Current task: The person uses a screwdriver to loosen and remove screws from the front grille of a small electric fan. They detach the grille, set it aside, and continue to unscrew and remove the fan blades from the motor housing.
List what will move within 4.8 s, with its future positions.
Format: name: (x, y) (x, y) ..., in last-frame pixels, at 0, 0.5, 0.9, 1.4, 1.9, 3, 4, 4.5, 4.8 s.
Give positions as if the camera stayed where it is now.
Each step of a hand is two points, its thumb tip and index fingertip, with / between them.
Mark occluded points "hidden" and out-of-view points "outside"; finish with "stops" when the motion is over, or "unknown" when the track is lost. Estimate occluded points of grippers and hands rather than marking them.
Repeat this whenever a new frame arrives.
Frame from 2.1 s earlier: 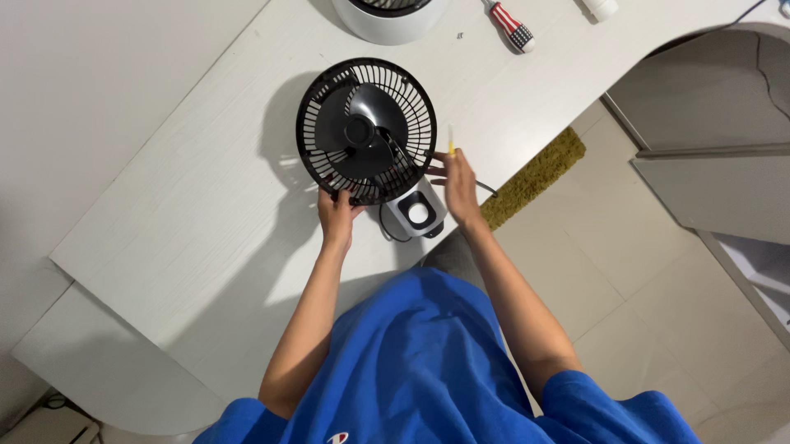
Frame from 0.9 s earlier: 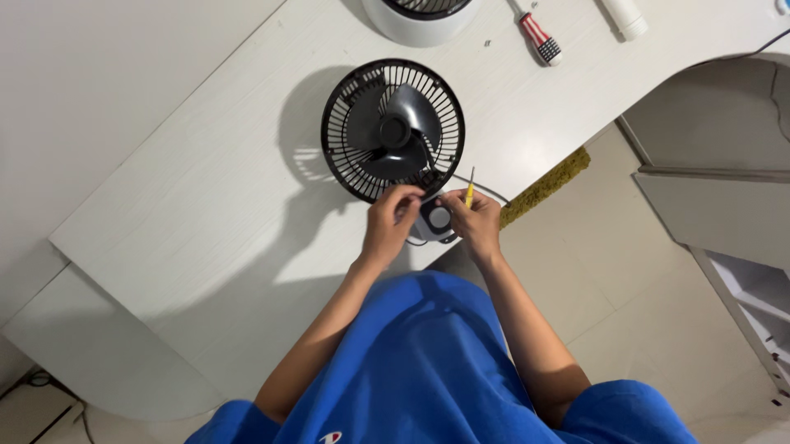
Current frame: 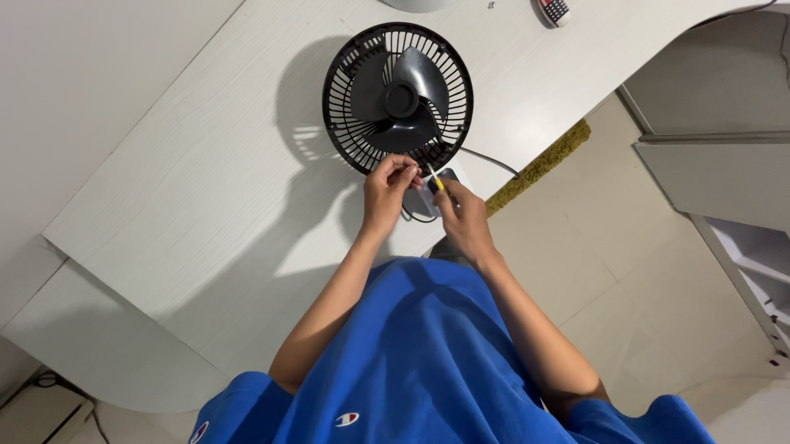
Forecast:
small black fan with white control base: (400, 107) (400, 107) (400, 107) (400, 107) (400, 107) (403, 118) (411, 118) (385, 130) (384, 134)
small yellow tester screwdriver with red cap: (439, 185) (437, 189) (438, 190) (441, 179) (432, 174) (434, 170) (490, 131) (474, 135) (481, 123)
left hand: (414, 167)/(417, 167) (414, 168)/(417, 167) (414, 167)/(418, 165) (420, 160)/(417, 160) (414, 161)/(420, 156) (432, 168)/(435, 152) (393, 177)/(391, 168) (370, 191)/(370, 183) (373, 192)/(374, 186)
right hand: (441, 192)/(436, 184) (435, 196)/(435, 180) (437, 197)/(433, 177) (442, 185)/(438, 176) (438, 187)/(431, 168) (440, 167)/(440, 160) (483, 129)/(478, 137) (464, 138)/(459, 147) (467, 135)/(468, 131)

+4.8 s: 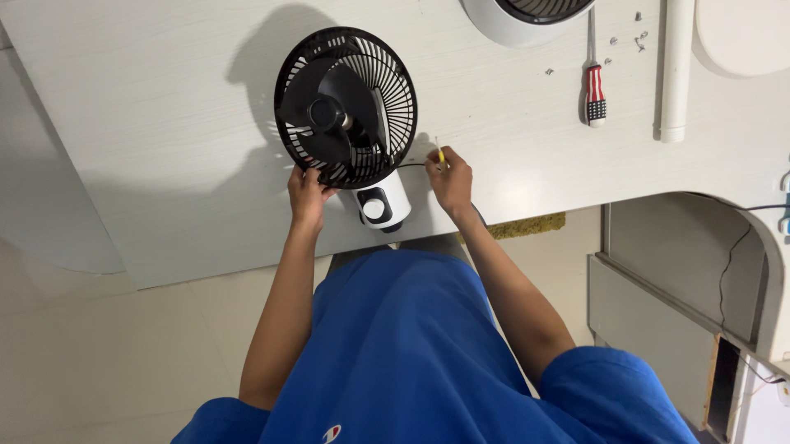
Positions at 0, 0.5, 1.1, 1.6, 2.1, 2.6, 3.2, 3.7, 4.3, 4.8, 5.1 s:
small black fan with white control base: (349, 116) (361, 118) (375, 108) (391, 117) (373, 114) stops
small yellow tester screwdriver with red cap: (441, 157) (426, 157) (455, 170) (414, 196) (410, 199) (483, 179) (489, 103) (482, 127) stops
screwdriver with stars-and-stripes handle: (594, 83) (594, 83) (594, 83) (594, 83) (594, 83) (594, 83) (594, 83) (560, 75) (558, 157) (535, 208) (494, 255)
left hand: (315, 163)/(321, 157) (326, 172)/(330, 165) (354, 171)/(307, 135) (364, 164)/(321, 112) (376, 188)/(383, 172) (449, 174)/(449, 171) (505, 117)/(503, 114) (513, 104)/(514, 100) (514, 80)/(517, 86) (495, 120)/(496, 126) (452, 172)/(451, 176)
right hand: (428, 160)/(432, 157) (417, 162)/(424, 157) (441, 165)/(442, 173) (397, 185)/(394, 188) (396, 189)/(388, 197) (478, 186)/(469, 173) (480, 123)/(489, 113) (546, 92)/(565, 75) (549, 171)/(556, 161) (529, 221)/(536, 206) (492, 270)/(502, 251)

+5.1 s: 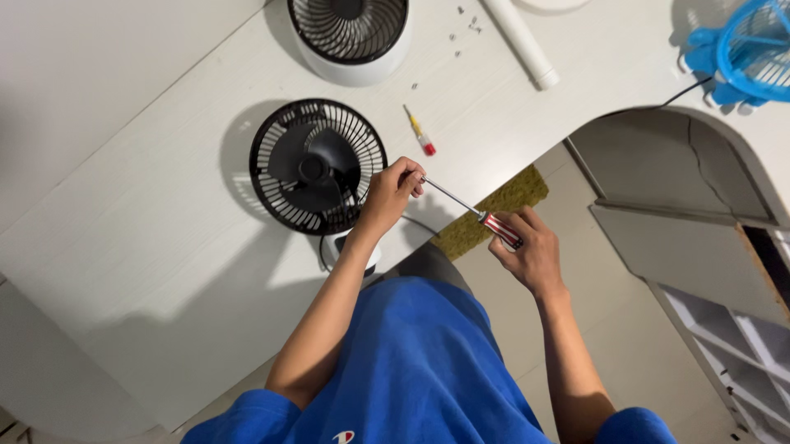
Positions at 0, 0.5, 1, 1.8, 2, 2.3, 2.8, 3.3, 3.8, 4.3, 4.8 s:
small black fan with white control base: (321, 174) (321, 174) (321, 174) (334, 168) (336, 169) (341, 166) (337, 167) (331, 169) stops
screwdriver with stars-and-stripes handle: (491, 223) (412, 286) (366, 278) (342, 252) (341, 248) (344, 244) (350, 239) (348, 238) (344, 238) (340, 237) (337, 235)
left hand: (420, 174)/(422, 177) (358, 220)/(358, 218) (335, 216)/(335, 215) (356, 213)/(355, 204) (360, 208)/(355, 193) (366, 202)/(354, 185) (366, 215)/(354, 185) (361, 211)/(354, 190) (356, 206)/(352, 189) (358, 203)/(353, 187) (317, 225)/(323, 216)
right hand: (497, 237)/(497, 216) (419, 297)/(422, 276) (375, 290)/(381, 270) (355, 263)/(355, 247) (356, 260)/(356, 239) (361, 252)/(358, 231) (368, 249)/(366, 230) (366, 246)/(362, 226) (363, 243)/(360, 225) (358, 242)/(354, 222) (355, 237)/(351, 220)

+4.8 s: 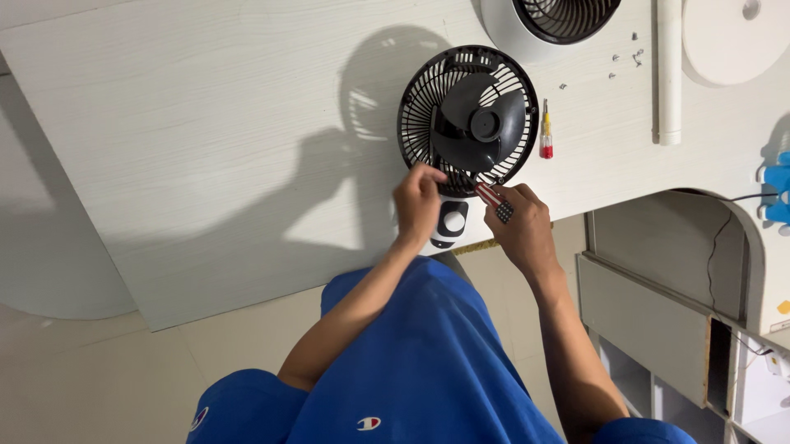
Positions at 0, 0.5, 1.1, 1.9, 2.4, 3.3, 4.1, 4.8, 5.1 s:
screwdriver with stars-and-stripes handle: (488, 196) (491, 194) (484, 188) (475, 187) (467, 184) (475, 183) (479, 191) stops
left hand: (427, 176)/(439, 170) (423, 160)/(393, 119) (421, 161)/(397, 124) (422, 156)/(390, 120) (419, 156)/(393, 121) (422, 159)/(395, 120) stops
right hand: (493, 206)/(494, 188) (493, 205)/(498, 186) (484, 195)/(501, 189) (476, 201)/(495, 196) (471, 200)/(488, 189) (488, 182)/(487, 192) (474, 203)/(509, 195) (481, 206)/(497, 205) (493, 190)/(495, 198)

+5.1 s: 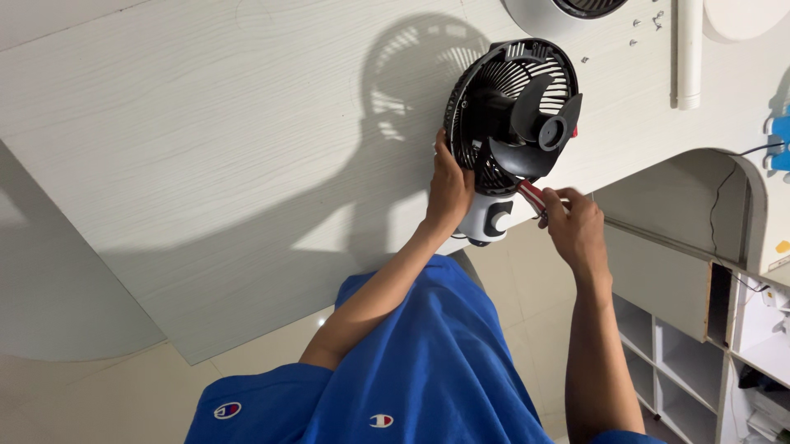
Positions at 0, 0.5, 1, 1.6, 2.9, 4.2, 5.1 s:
small black fan with white control base: (510, 126) (510, 127) (506, 126) (507, 124) (508, 125) (509, 132) (519, 141)
left hand: (468, 168)/(441, 127) (471, 164)/(441, 130) (467, 163)/(437, 129) (463, 164)/(438, 126) (463, 165)/(439, 127) (464, 168)/(437, 127) (467, 148)/(514, 121)
right hand: (548, 194)/(546, 199) (546, 192)/(546, 215) (543, 196)/(544, 199) (536, 205)/(559, 202) (537, 207)/(561, 199) (522, 216)/(556, 202) (535, 211)/(551, 219)

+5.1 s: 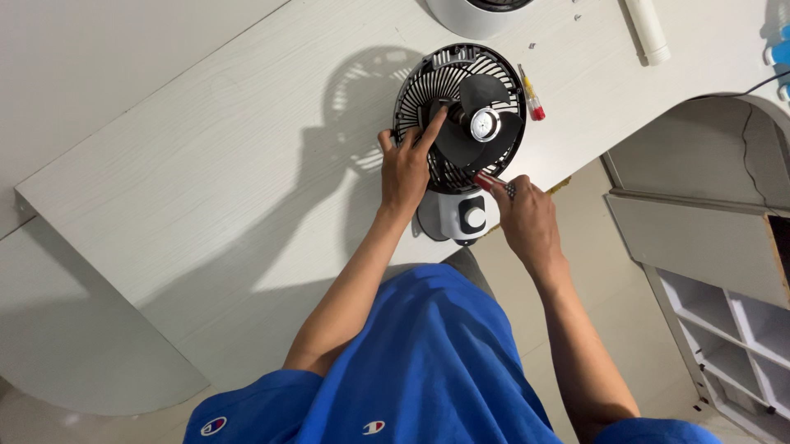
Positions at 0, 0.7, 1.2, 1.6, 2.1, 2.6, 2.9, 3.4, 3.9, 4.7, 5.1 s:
small black fan with white control base: (459, 127) (462, 126) (461, 126) (465, 127) (463, 127) (461, 133) (455, 135) (449, 133) (439, 127) (441, 138) (444, 136)
screwdriver with stars-and-stripes handle: (488, 183) (489, 188) (485, 183) (487, 179) (484, 180) (507, 211) (543, 242) (517, 221) (524, 195) (536, 80) (527, 62)
left hand: (416, 146)/(444, 110) (420, 151)/(451, 110) (416, 154)/(452, 110) (412, 155)/(452, 110) (415, 156)/(450, 109) (406, 164)/(429, 111) (401, 168)/(407, 129) (408, 195)/(407, 179) (425, 196)/(417, 185) (492, 184)/(476, 186) (503, 168)/(487, 164)
right hand: (493, 190)/(513, 195) (492, 206)/(512, 202) (482, 206)/(508, 182) (485, 186)/(508, 190) (483, 191)/(502, 178) (506, 219)/(527, 219) (570, 248)/(556, 255) (494, 233)/(499, 227) (498, 206)/(512, 183) (523, 95)/(522, 80) (521, 72)/(520, 61)

